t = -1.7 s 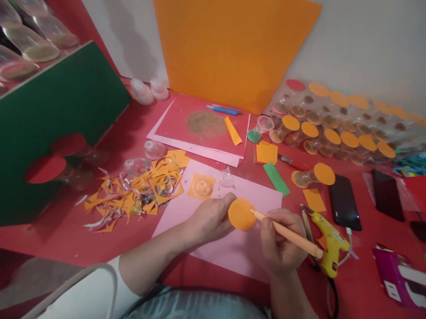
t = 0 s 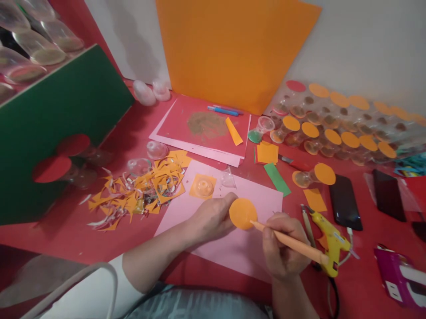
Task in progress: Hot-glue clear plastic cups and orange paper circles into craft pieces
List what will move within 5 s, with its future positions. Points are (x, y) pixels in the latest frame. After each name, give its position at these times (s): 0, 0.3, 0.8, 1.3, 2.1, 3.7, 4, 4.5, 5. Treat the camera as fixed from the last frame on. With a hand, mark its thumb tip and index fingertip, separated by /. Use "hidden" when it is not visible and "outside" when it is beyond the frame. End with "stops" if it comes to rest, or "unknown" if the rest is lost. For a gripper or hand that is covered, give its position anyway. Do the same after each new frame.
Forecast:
orange marker pen: (290, 242) (293, 238) (291, 241) (293, 239) (298, 227) (276, 212) (276, 214) (285, 216) (284, 232)
clear hourglass with orange ends: (242, 214) (242, 214) (242, 214) (242, 213) (238, 211) (234, 215) (240, 222) (250, 223) (246, 230)
left hand: (242, 220)/(234, 213) (242, 219)/(235, 212) (242, 220)/(235, 212) (244, 219)/(234, 213) (235, 217)/(234, 210) (239, 225)/(236, 203) (239, 224)/(244, 213) (234, 207)/(233, 204) (251, 236)/(243, 221)
right hand: (263, 226)/(265, 232) (269, 223)/(271, 229) (265, 225)/(266, 232) (271, 223)/(271, 232) (283, 213)/(283, 211) (256, 209)/(262, 197) (259, 207)/(261, 196) (268, 208)/(273, 197) (266, 219)/(268, 216)

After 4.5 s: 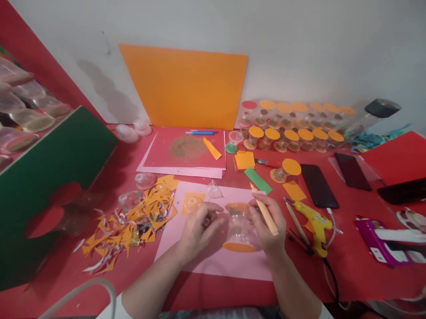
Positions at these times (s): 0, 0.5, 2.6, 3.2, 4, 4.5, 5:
orange marker pen: (265, 212) (262, 225) hidden (277, 231) (268, 234) (269, 228) (259, 231)
left hand: (221, 215)/(221, 213) (233, 235)/(234, 226) (238, 236)/(237, 218) (235, 227)/(235, 215) (234, 227)/(235, 217) stops
right hand: (251, 209)/(252, 198) (248, 219)/(246, 215) unknown

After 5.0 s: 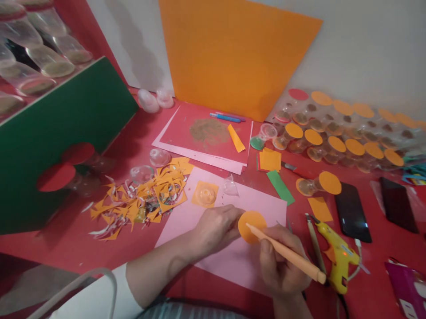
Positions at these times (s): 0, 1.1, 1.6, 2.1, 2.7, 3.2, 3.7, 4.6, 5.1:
orange marker pen: (286, 253) (287, 256) (287, 256) (291, 258) (305, 254) (294, 250) (297, 256) (298, 247) (301, 249)
right hand: (264, 238)/(260, 236) (266, 243)/(264, 240) (266, 242)/(264, 240) (267, 243)/(265, 242) (282, 239)/(280, 237) (272, 236)/(270, 234) (275, 242)/(272, 242) (277, 236)/(276, 234) (281, 238)/(278, 238)

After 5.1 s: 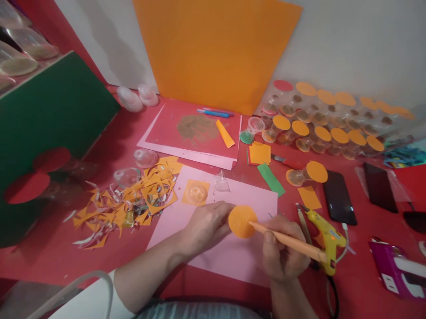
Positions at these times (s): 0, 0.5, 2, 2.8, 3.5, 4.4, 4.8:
orange marker pen: (288, 240) (293, 244) (290, 241) (309, 247) (258, 223) (277, 165) (341, 160)
clear hourglass with orange ends: (242, 222) (242, 221) (242, 221) (241, 221) (241, 224) (261, 171) (263, 173)
left hand: (234, 221)/(240, 215) (233, 221)/(238, 215) (234, 221)/(238, 217) (231, 222)/(237, 216) (230, 222)/(236, 216) (226, 214)/(231, 194) (228, 213)/(233, 198)
right hand: (269, 231)/(266, 231) (271, 232)/(270, 231) (269, 232)/(267, 232) (287, 229)/(292, 223) (233, 243)/(248, 206) (261, 176)/(271, 154) (307, 166)/(340, 145)

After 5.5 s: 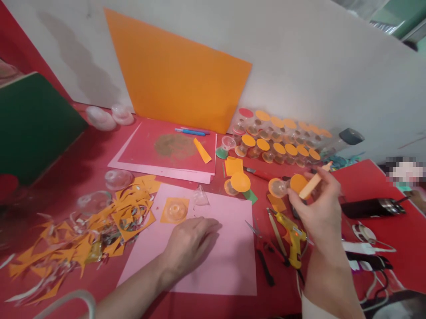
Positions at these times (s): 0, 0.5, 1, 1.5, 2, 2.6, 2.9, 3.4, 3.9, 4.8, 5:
orange marker pen: (315, 181) (229, 227) (257, 242) (251, 251) (248, 249) (252, 250) (250, 247) (251, 250) (254, 247) (262, 244) (257, 243)
clear hourglass with orange ends: (289, 186) (222, 235) (224, 236) (225, 236) (225, 235) (226, 236) (226, 235) (226, 235) (226, 234) (223, 233) (222, 233)
left hand: (210, 228)/(217, 227) (211, 236)/(217, 227) (214, 239)/(216, 234) (216, 239)/(213, 238) (217, 240)/(213, 239) (218, 239)/(214, 238) (218, 240)/(214, 239) (217, 239)/(213, 238) (217, 239)/(214, 238) (214, 239)/(210, 238) (214, 238)/(209, 238)
right hand: (284, 188)/(312, 169) (217, 240)/(227, 213) (236, 249)/(251, 221) (237, 243)/(230, 239) (234, 242)/(227, 240) (237, 244)/(232, 240) (237, 240)/(231, 237) (236, 244)/(231, 241) (241, 240)/(235, 239) (247, 237)/(242, 234) (242, 236)/(236, 233)

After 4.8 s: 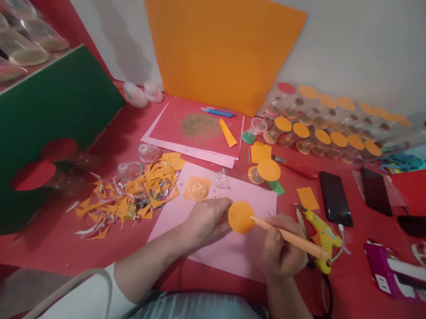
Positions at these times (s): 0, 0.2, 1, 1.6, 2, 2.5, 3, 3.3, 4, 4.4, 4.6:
orange marker pen: (290, 237) (283, 235) (284, 238) (289, 230) (291, 232) (285, 247) (292, 240) (287, 238) (290, 235) (291, 236) (293, 237)
right hand: (272, 226)/(266, 222) (266, 224)/(260, 220) (268, 228)/(261, 225) (272, 220)/(265, 218) (273, 222)/(266, 221) (268, 235)/(262, 232) (274, 227)/(267, 226) (271, 229)/(265, 227) (274, 224)/(266, 224) (275, 225)/(267, 227) (275, 225)/(267, 227)

